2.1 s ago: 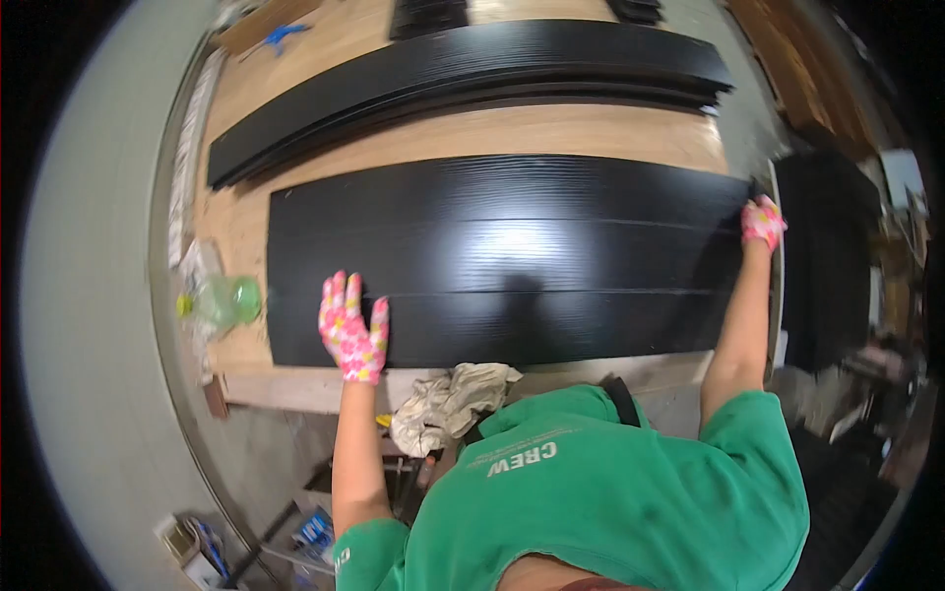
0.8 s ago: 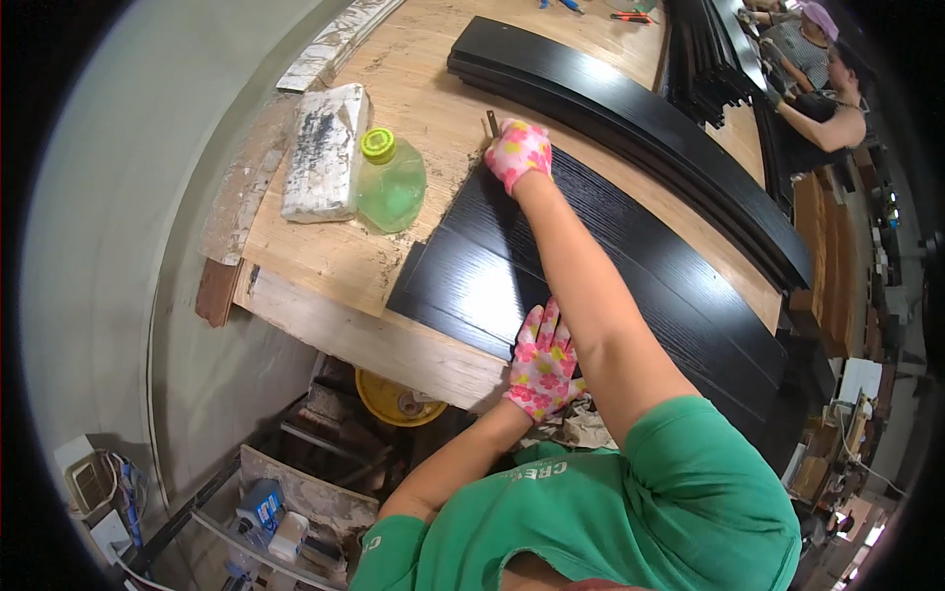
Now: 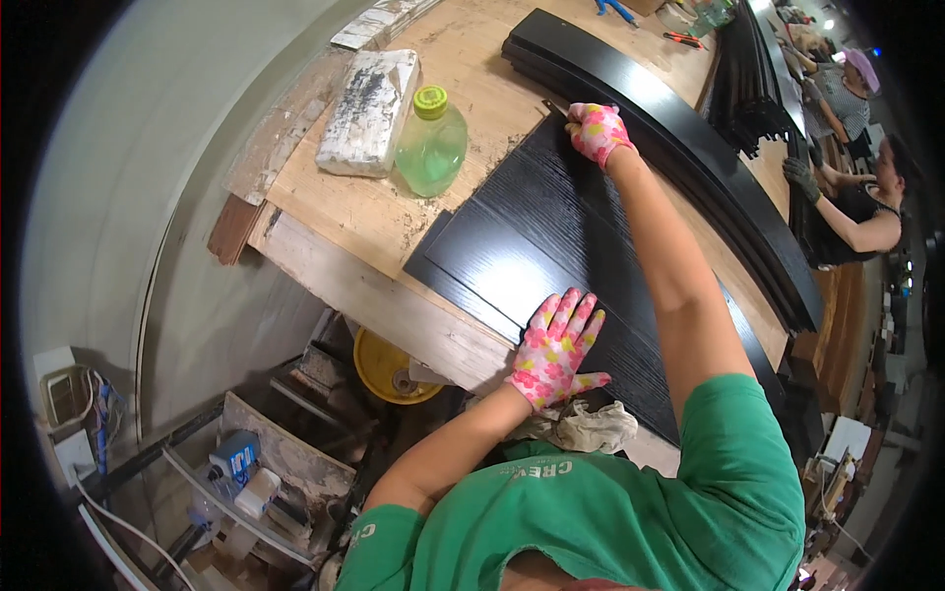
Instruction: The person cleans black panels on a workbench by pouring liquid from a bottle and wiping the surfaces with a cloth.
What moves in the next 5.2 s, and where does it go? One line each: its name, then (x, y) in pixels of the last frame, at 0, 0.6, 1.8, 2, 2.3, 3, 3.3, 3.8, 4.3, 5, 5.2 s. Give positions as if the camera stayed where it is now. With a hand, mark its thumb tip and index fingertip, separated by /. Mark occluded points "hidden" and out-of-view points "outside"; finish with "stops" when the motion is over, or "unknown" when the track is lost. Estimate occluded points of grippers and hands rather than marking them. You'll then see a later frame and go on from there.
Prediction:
small black scraper blade: (558, 109) hidden hidden hidden hidden (707, 384) (699, 369) (684, 342) (701, 318) (724, 281) (731, 269)
beige wiping cloth: (588, 427) (588, 427) (588, 427) (588, 427) (588, 427) (588, 427) (588, 427) (588, 427) (572, 438) (574, 418) (612, 418)
left hand: (609, 377)/(600, 313) (594, 386)/(592, 337) (565, 373)/(577, 356) (558, 377)/(569, 362) (576, 426)/(580, 369) (576, 419)/(577, 375) (576, 408)/(578, 374) (563, 407)/(570, 374) (550, 430)/(567, 401) (540, 421)/(536, 409) (567, 427)/(557, 398)
right hand: (570, 129)/(570, 123) (523, 184)/(516, 171) (536, 257)/(533, 258) (695, 377)/(697, 376) (690, 361)/(682, 364) (702, 395)/(704, 397) (521, 237)/(525, 241) (680, 356)/(684, 361) (598, 390)/(593, 385) (710, 297)/(702, 300) (736, 286)/(745, 269)

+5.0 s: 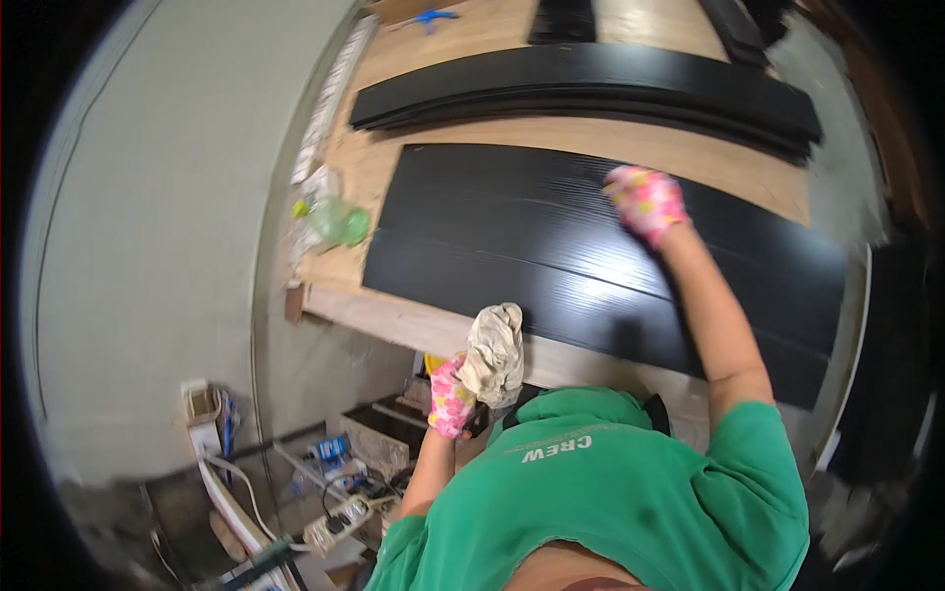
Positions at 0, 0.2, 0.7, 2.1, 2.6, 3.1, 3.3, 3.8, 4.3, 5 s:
beige wiping cloth: (495, 355) (479, 339) (521, 280) (557, 237) (551, 250) (577, 259) (577, 266) (638, 297) (745, 393) (740, 390)
green plastic bottle with yellow cap: (334, 222) (334, 222) (334, 222) (348, 234) (368, 253) (338, 259) (339, 288) (371, 295) (420, 265) (546, 232)
left hand: (481, 366)/(478, 357) (454, 357)/(455, 337) (513, 300)/(521, 273) (356, 235)/(337, 223) (377, 256)/(381, 238) (347, 249)/(347, 243) (349, 280)/(350, 276) (381, 294)/(384, 283) (422, 269)/(430, 255) (548, 238)/(558, 227)
right hand: (613, 183)/(618, 191) (631, 152)/(627, 128) (536, 306)/(548, 262) (545, 232)/(546, 208) (545, 203)/(556, 180) (577, 206)/(588, 183) (580, 213)/(588, 190) (663, 267)/(673, 250) (793, 390)/(805, 391) (786, 396)/(796, 402)

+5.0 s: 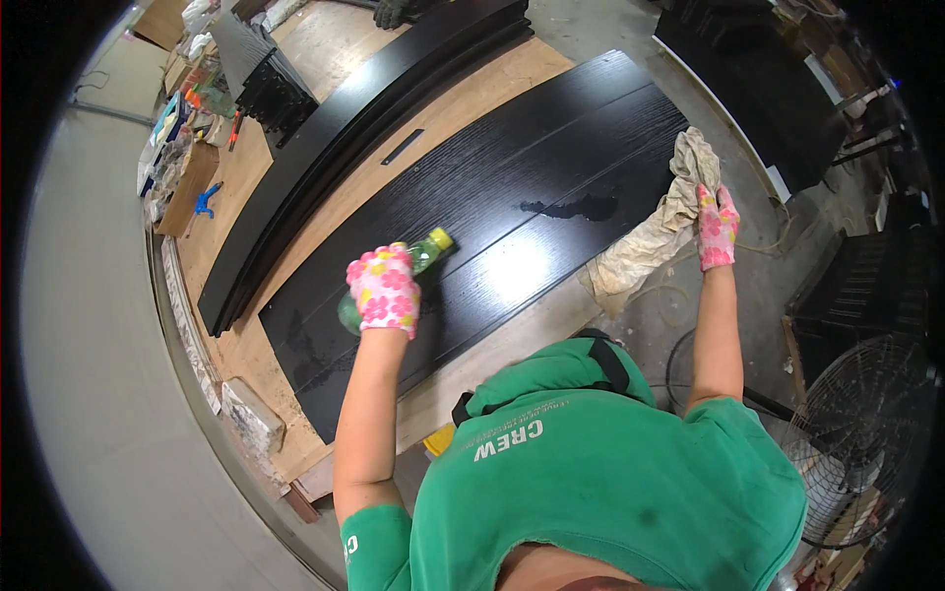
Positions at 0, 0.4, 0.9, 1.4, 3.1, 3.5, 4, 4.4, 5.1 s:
beige wiping cloth: (664, 225) (652, 213) (656, 212) (596, 205) (605, 92) (493, 180) (658, 167) (705, 117) (635, 49)
green plastic bottle with yellow cap: (391, 279) (460, 257) (287, 368) (289, 354) (243, 373) stops
left hand: (400, 282)/(399, 267) (479, 241)/(478, 238) (291, 360)/(287, 352) (291, 356)/(276, 344) (304, 396)/(289, 395) (302, 401)/(290, 399) (298, 399)/(287, 398) (300, 395)/(290, 390) (411, 344)/(407, 340)
right hand: (700, 185)/(714, 181) (682, 168)/(694, 159) (674, 167)/(681, 155) (588, 172)/(591, 146) (564, 158)/(560, 137) (479, 248)/(470, 230) (643, 183)/(644, 159) (691, 148)/(694, 131) (634, 52)/(612, 19)

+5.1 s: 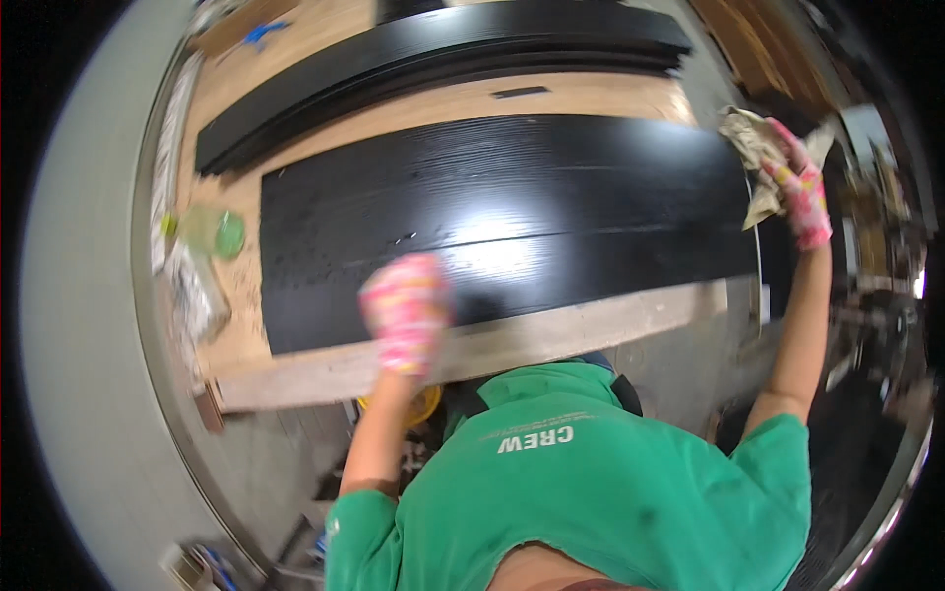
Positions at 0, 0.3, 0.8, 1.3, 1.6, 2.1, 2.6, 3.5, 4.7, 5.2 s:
beige wiping cloth: (768, 160) (550, 129) (300, 189) (494, 125) (269, 171) (277, 162) (291, 169) (252, 278) (459, 216) (442, 195)
left hand: (435, 286)/(430, 279) (622, 232)/(612, 195) (664, 222)/(654, 189) (662, 226)/(637, 171) (655, 203)/(650, 166) (683, 192)/(676, 161) (672, 220)/(656, 184) (673, 209)/(666, 169) (659, 223)/(645, 176) (606, 293)/(604, 262)
right hand: (767, 162)/(766, 127) (591, 163)/(567, 140) (336, 211)/(308, 205) (541, 179)/(501, 166) (261, 201)/(254, 185) (273, 191)/(263, 178) (313, 196)/(288, 190) (268, 304)/(247, 291) (500, 279)/(451, 272) (458, 267)/(430, 246)

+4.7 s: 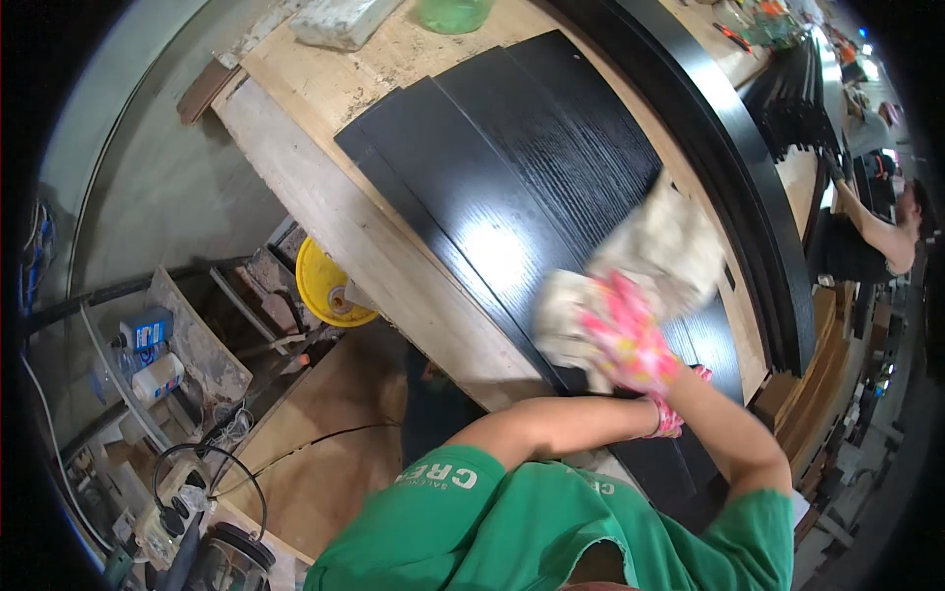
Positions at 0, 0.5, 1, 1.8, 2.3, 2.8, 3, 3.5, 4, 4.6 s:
beige wiping cloth: (628, 284) (632, 253) (674, 432) (697, 354) (647, 211) (678, 346) (686, 252) (540, 60) (517, 81) (498, 90)
left hand: (675, 431)/(703, 398) (606, 432)/(627, 413) (461, 110)/(477, 89) (475, 137)/(487, 100) (470, 135)/(492, 112) (552, 226)/(576, 200) (558, 240)/(565, 197) (570, 246)/(571, 203) (573, 254)/(587, 213) (576, 258)/(594, 218)
right hand: (584, 350)/(571, 305) (575, 306)/(584, 268) (632, 395)/(659, 391) (641, 322)/(685, 308) (549, 207)/(593, 177) (647, 360)/(654, 355) (652, 248)/(670, 206) (461, 96)/(451, 80) (448, 122)/(441, 101) (418, 119)/(416, 104)

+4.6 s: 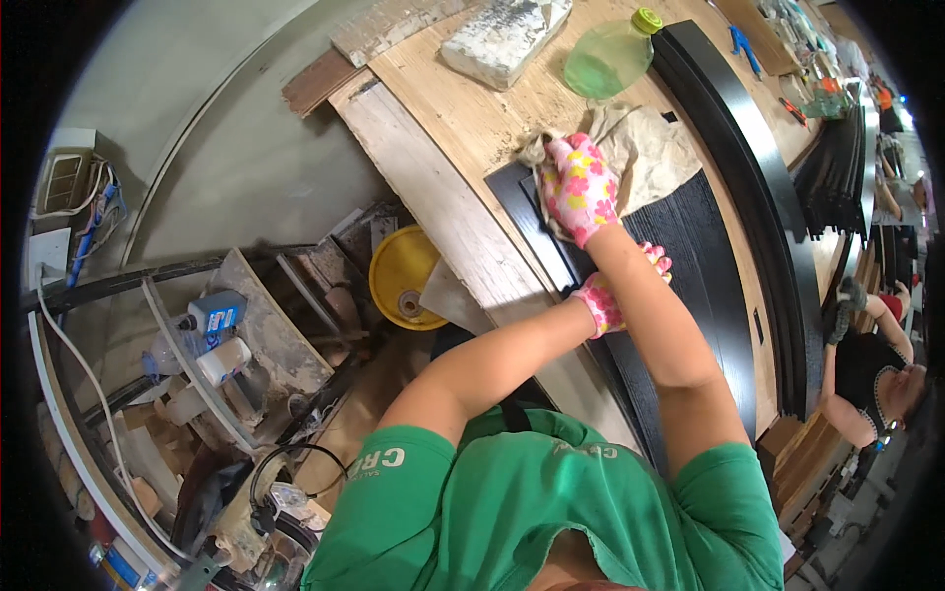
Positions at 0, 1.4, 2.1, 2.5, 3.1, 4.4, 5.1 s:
beige wiping cloth: (623, 163) (653, 148) (667, 149) (725, 318) (722, 323) (725, 317) (649, 156)
left hand: (650, 308)/(668, 277) (650, 303)/(653, 276) (652, 298)/(656, 273) (630, 252)/(628, 247) (561, 159)/(553, 150) (605, 195)/(615, 183) (641, 312)/(654, 271)
right hand: (548, 169)/(548, 154) (579, 166)/(574, 153) (615, 156)/(620, 147) (698, 314)/(714, 300) (691, 322)/(707, 310) (693, 314)/(706, 303) (578, 175)/(572, 163)

